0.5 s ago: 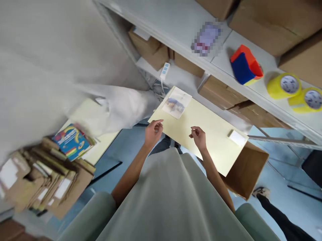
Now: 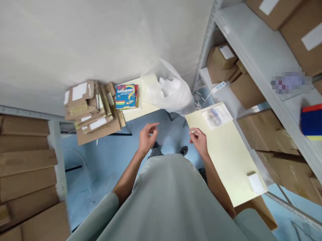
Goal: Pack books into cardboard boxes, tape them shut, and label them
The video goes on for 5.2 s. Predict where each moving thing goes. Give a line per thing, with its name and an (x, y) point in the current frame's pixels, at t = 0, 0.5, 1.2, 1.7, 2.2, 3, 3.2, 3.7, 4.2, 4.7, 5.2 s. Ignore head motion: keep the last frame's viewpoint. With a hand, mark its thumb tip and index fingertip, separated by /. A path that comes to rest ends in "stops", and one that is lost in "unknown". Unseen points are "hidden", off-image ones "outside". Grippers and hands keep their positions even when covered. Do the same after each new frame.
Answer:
brown cardboard box with white labels: (101, 134) (101, 134) (101, 134) (101, 134) (91, 131) (84, 127) (77, 126) (81, 128) (72, 126) (61, 130) (55, 132)
left hand: (156, 130)/(159, 125) (96, 138)/(101, 133) (77, 130)/(80, 127) (77, 136)/(77, 134) (84, 132)/(86, 133) (79, 128)/(84, 130) (72, 131)/(77, 133) (79, 130)/(80, 130) (66, 129)/(71, 129) (56, 131)/(59, 132) (51, 132)/(55, 132)
right hand: (189, 131)/(188, 131) (122, 126)/(127, 127) (99, 116)/(102, 117) (85, 125)/(86, 126) (75, 128)/(76, 126) (81, 130)/(85, 126) (75, 129)/(79, 125) (80, 130)/(83, 128) (68, 130)/(70, 129) (60, 131)/(65, 128) (61, 128)/(69, 131)

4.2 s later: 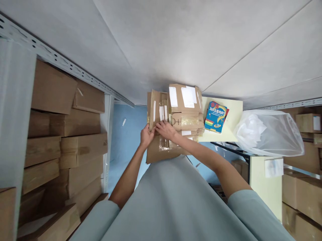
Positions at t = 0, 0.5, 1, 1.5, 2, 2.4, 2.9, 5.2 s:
brown cardboard box with white labels: (159, 126) (151, 128) (150, 131) (133, 134) (124, 135) (181, 99) (254, 131) (311, 228)
left hand: (154, 127)/(153, 126) (143, 125)/(141, 124) (144, 128)/(142, 126) (128, 133)/(123, 129) (97, 143)/(84, 124) (139, 118)/(128, 100) (232, 137)/(218, 123) (317, 200)/(302, 194)
right hand: (159, 131)/(156, 128) (156, 132)/(157, 127) (158, 129)/(159, 132) (164, 129)/(163, 131) (170, 119)/(168, 116) (219, 119)/(214, 113) (262, 165)/(253, 153) outside

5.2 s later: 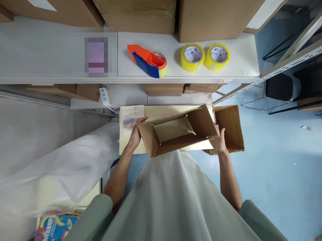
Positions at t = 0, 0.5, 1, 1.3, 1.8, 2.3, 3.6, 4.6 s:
left hand: (140, 121)/(146, 120) (149, 124)/(152, 122) (139, 120)/(145, 120) (151, 136)/(143, 130) (158, 144)/(154, 134) (162, 144)/(157, 145) (152, 130)/(152, 121) (126, 96)/(132, 84)
right hand: (225, 127)/(204, 122) (213, 126)/(201, 119) (214, 129)/(204, 120) (200, 114)/(203, 106) (199, 100)/(200, 102) (203, 111)/(201, 113) (196, 125)/(196, 120) (150, 75)/(155, 61)

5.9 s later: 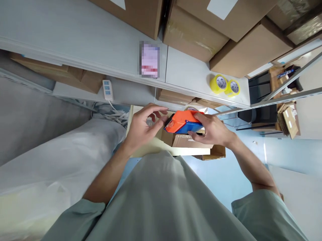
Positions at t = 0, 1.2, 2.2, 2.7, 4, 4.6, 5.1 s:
brown cardboard box with white labels: (185, 137) (182, 132) (185, 131) (186, 131) (179, 133) (177, 132) (181, 131)
orange and blue tape dispenser: (184, 122) (202, 136) (193, 134) (206, 134) (233, 135) (211, 135) (207, 135)
left hand: (168, 116)/(168, 111) (167, 129)/(164, 131) (177, 135)/(180, 129) (176, 134)/(178, 127) (163, 128)/(160, 127) (161, 128)/(159, 126) (166, 126)/(162, 127)
right hand: (189, 132)/(187, 117) (198, 137)/(214, 140) (186, 133)/(204, 136) (201, 133)/(215, 137) (231, 135)/(239, 140) (211, 135)/(215, 137) (208, 137)/(210, 139)

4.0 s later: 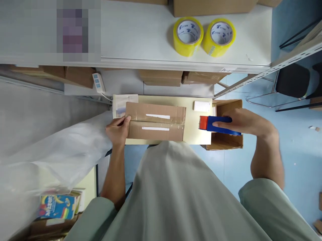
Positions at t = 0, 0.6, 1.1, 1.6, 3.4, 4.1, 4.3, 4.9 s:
brown cardboard box with white labels: (155, 122) (155, 121) (157, 119) (152, 125) (153, 122) (161, 121) stops
orange and blue tape dispenser: (217, 125) (196, 124) (193, 123) (185, 94) (134, 39) stops
left hand: (127, 117)/(127, 117) (127, 117)/(127, 116) (129, 116)/(129, 117) (133, 102)/(131, 93) (134, 117)/(133, 122) (144, 136)/(144, 135) (143, 134)/(143, 134) (137, 122)/(139, 113)
right hand: (212, 124)/(229, 131) (194, 124)/(202, 125) (190, 126)/(196, 128) (186, 100)/(197, 97) (182, 120)/(183, 121) (185, 136)/(185, 135) (187, 134)/(187, 134) (186, 121)/(187, 120)

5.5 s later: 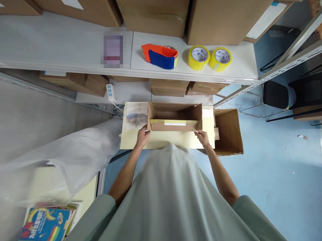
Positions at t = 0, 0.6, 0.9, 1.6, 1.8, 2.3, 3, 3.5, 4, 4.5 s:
small stack of white books: (136, 115) (136, 115) (136, 115) (136, 115) (136, 115) (136, 115) (134, 115) (133, 114) (134, 116) (110, 110)
left hand: (149, 131)/(151, 124) (160, 120)/(161, 116) (156, 124)/(153, 116) (157, 136)/(153, 126) (157, 133)/(156, 128) (158, 134)/(155, 121) (126, 121)/(125, 119) (130, 118)/(129, 119) (128, 119)/(128, 119) (100, 113)/(100, 111)
right hand: (194, 130)/(195, 133) (191, 111)/(187, 106) (195, 109)/(193, 99) (192, 109)/(190, 103) (191, 108)/(189, 105) (191, 107)/(190, 104) (137, 113)/(136, 105) (128, 117)/(135, 114) (133, 118)/(141, 119) (116, 117)/(126, 111)

